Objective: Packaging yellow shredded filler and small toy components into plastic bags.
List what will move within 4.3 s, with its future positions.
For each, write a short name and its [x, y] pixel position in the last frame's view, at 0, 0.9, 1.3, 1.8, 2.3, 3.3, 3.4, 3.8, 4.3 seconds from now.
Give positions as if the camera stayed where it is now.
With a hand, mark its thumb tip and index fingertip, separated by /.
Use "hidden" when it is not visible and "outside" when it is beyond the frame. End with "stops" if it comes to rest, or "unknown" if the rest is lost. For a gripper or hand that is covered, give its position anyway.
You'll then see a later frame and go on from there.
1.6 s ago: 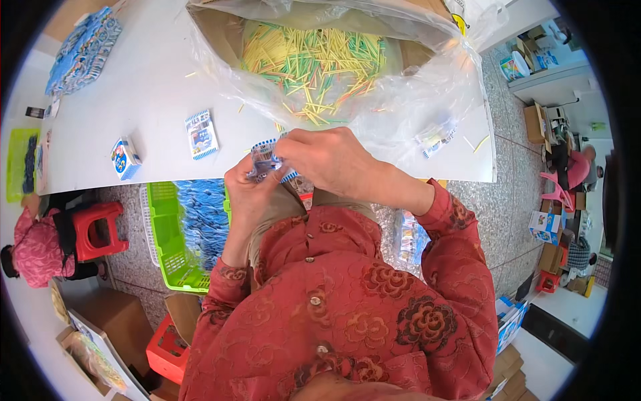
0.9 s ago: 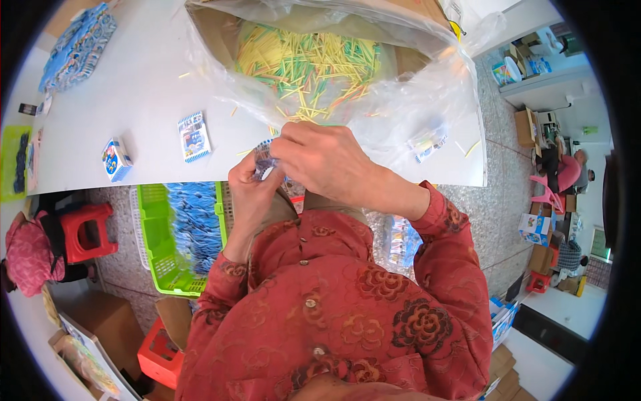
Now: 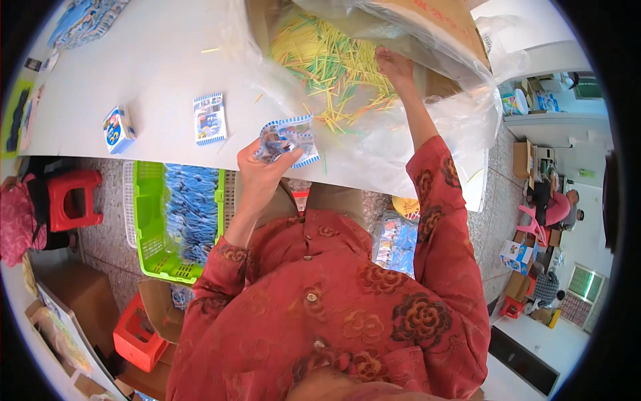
blue-and-white plastic bag: [298, 139] [294, 147] [295, 149] [296, 153] [291, 154] [300, 159] [300, 160] [300, 159] [309, 162]
blue-and-white plastic bag: [276, 141] [272, 148] [271, 151] [271, 153] [266, 154] [275, 160] [272, 161] [273, 162] [283, 163]
bunch of yellow sticks: hidden hidden hidden hidden hidden [371, 75] [366, 79] [364, 79] [357, 95]
left hand: [296, 150]/[292, 139] [292, 155]/[288, 144] [292, 158]/[289, 147] [293, 166]/[283, 144] [289, 167]/[275, 144] [298, 170]/[290, 152] [297, 171]/[290, 154] [296, 174]/[284, 151] [306, 172]/[300, 154]
right hand: [375, 55]/[375, 52] [358, 56]/[366, 40] [359, 50]/[363, 33] [357, 57]/[370, 43] [359, 54]/[366, 45] [364, 57]/[365, 61] [354, 62]/[357, 65] [349, 70]/[348, 73] [342, 89]/[339, 86]

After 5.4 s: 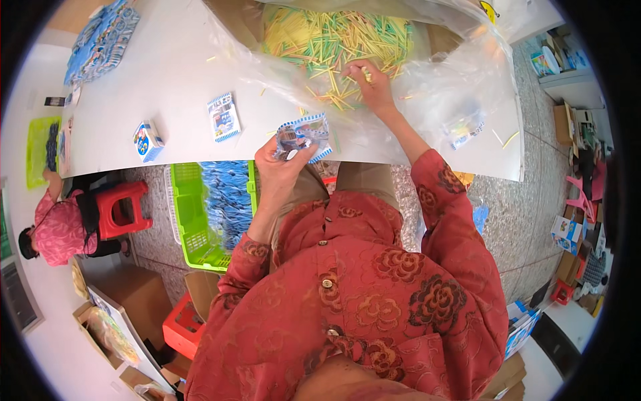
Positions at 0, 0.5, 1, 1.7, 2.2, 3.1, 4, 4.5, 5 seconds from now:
blue-and-white plastic bag: [314, 135] [337, 123] [339, 126] [340, 131] [347, 138] [344, 127] [461, 142] [454, 135] [454, 135]
blue-and-white plastic bag: [290, 139] [318, 126] [323, 127] [321, 140] [322, 133] [313, 127] [329, 131] [338, 133] [333, 140]
bunch of yellow sticks: [367, 74] [362, 88] [358, 95] [362, 98] [366, 104] [341, 114] [459, 141] [453, 136] [453, 136]
left hand: [311, 148]/[304, 134] [327, 136]/[321, 130] [333, 139]/[327, 136] [334, 143]/[323, 142] [341, 148]/[338, 136] [335, 140]/[330, 122] [324, 128]/[332, 124] [336, 134]/[342, 130] [338, 148]/[337, 144]
right hand: [348, 71]/[345, 70] [366, 53]/[343, 51] [356, 64]/[336, 64] [368, 67]/[349, 68] [356, 87]/[339, 86] [358, 124]/[350, 113] [475, 147]/[473, 145] [478, 139]/[491, 131] [356, 152]/[354, 126]

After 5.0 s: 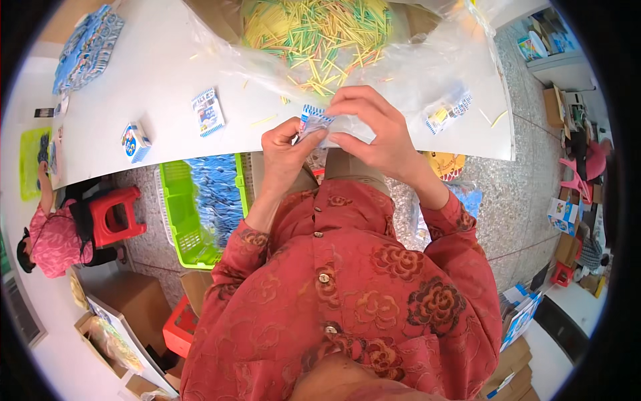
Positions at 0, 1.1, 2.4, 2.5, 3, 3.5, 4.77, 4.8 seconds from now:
blue-and-white plastic bag: [314, 123] [316, 137] [291, 132] [290, 133] [286, 133] [287, 135] [280, 137] [281, 137]
left hand: [320, 133]/[319, 129] [319, 141]/[320, 139] [292, 135]/[291, 138] [292, 136]/[291, 139] [290, 137]/[288, 139] [290, 139]/[290, 137] [285, 141]/[284, 134] [285, 142]/[284, 135]
right hand: [338, 133]/[333, 106] [336, 142]/[326, 133] [341, 29]/[354, 21] [336, 28]/[351, 16] [335, 31]/[348, 26] [336, 36]/[345, 35] [342, 20]/[338, 19] [340, 20]/[336, 20]

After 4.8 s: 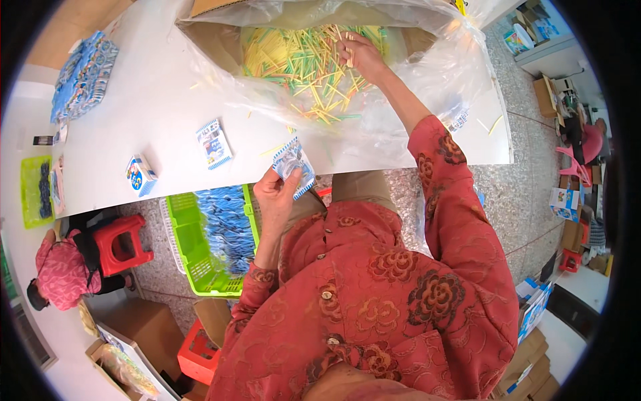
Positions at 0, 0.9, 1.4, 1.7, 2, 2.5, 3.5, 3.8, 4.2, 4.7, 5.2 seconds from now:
blue-and-white plastic bag: [292, 165] [322, 155] [336, 148] [339, 152] [339, 153] [340, 158] [342, 159] [342, 161] [342, 160] [336, 157] [328, 159]
bunch of yellow sticks: [350, 50] [334, 75] [338, 105] [340, 111] [342, 112] [346, 113] [345, 118] [347, 118] [347, 124] [334, 134] [328, 146]
left hand: [296, 171]/[295, 163] [323, 157]/[319, 159] [337, 149]/[331, 153] [339, 153]/[331, 159] [342, 155]/[337, 157] [343, 162]/[344, 156] [343, 165]/[341, 158] [343, 166]/[341, 157] [344, 166]/[343, 158] [338, 159]/[327, 165] [330, 162]/[322, 162]
right hand: [341, 42]/[336, 42] [318, 70]/[312, 97] [329, 75]/[320, 91] [335, 78]/[325, 96] [341, 76]/[328, 98] [348, 76]/[333, 96] [347, 83]/[332, 103] [349, 81]/[334, 99] [346, 91]/[333, 108] [328, 113]/[307, 127] [320, 132]/[300, 122]

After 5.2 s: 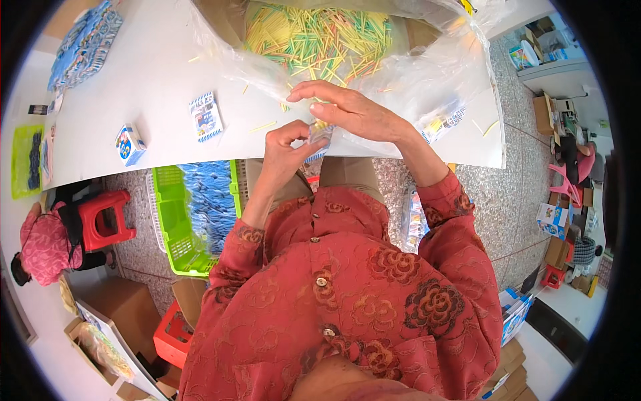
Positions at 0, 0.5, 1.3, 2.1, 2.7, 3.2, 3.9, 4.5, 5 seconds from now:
blue-and-white plastic bag: [319, 140] [303, 134] [304, 131] [311, 129] [310, 125] [308, 87] [320, 76] [330, 81] [326, 86]
bunch of yellow sticks: [319, 127] [304, 118] [303, 112] [317, 106] [311, 102] hidden hidden [330, 86] [319, 94]
small bunch of yellow sticks: hidden hidden [353, 47] [340, 78] [323, 79] [310, 52] hidden hidden hidden
left hand: [320, 143]/[311, 143] [306, 138]/[302, 138] [305, 135]/[302, 137] [314, 132]/[305, 131] [316, 125]/[311, 124] [310, 88]/[309, 90] [292, 76]/[292, 70] [297, 76]/[296, 69] [314, 92]/[311, 90]
right hand: [313, 108]/[293, 99] [347, 67]/[336, 57] [352, 52]/[352, 49] [341, 77]/[337, 79] [321, 87]/[314, 79] [315, 67]/[310, 49] [331, 61]/[329, 58] [344, 62]/[339, 62] [346, 77]/[340, 72]

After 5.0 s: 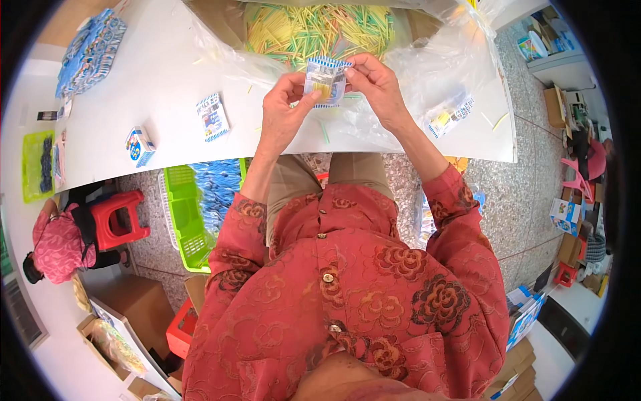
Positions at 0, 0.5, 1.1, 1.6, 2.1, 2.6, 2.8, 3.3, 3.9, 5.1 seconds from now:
blue-and-white plastic bag: [327, 82] [333, 110] [465, 127] [461, 106] [458, 104] [445, 109] stops
stack of blue-and-white plastic bags: [212, 116] [212, 116] [212, 116] [212, 116] [212, 116] [212, 113] [222, 112] [230, 112] [254, 143] [250, 142]
bunch of yellow sticks: [322, 90] [331, 119] [459, 129] hidden hidden hidden hidden hidden hidden hidden
left hand: [316, 89]/[314, 87] [323, 113]/[320, 106] [347, 135]/[348, 124] [211, 121]/[204, 116] [213, 117]/[194, 120] [215, 113]/[198, 116] [227, 116]/[208, 116] [243, 114]/[236, 112] [280, 136]/[291, 122] [278, 143]/[269, 124]
right hand: [347, 73]/[342, 67] [338, 109]/[333, 94] [468, 131]/[464, 126] [444, 112]/[451, 123] [468, 119]/[474, 114] [411, 120]/[408, 115] [363, 128]/[357, 125] [295, 114]/[291, 102] [264, 126]/[262, 124] [280, 120]/[282, 115]

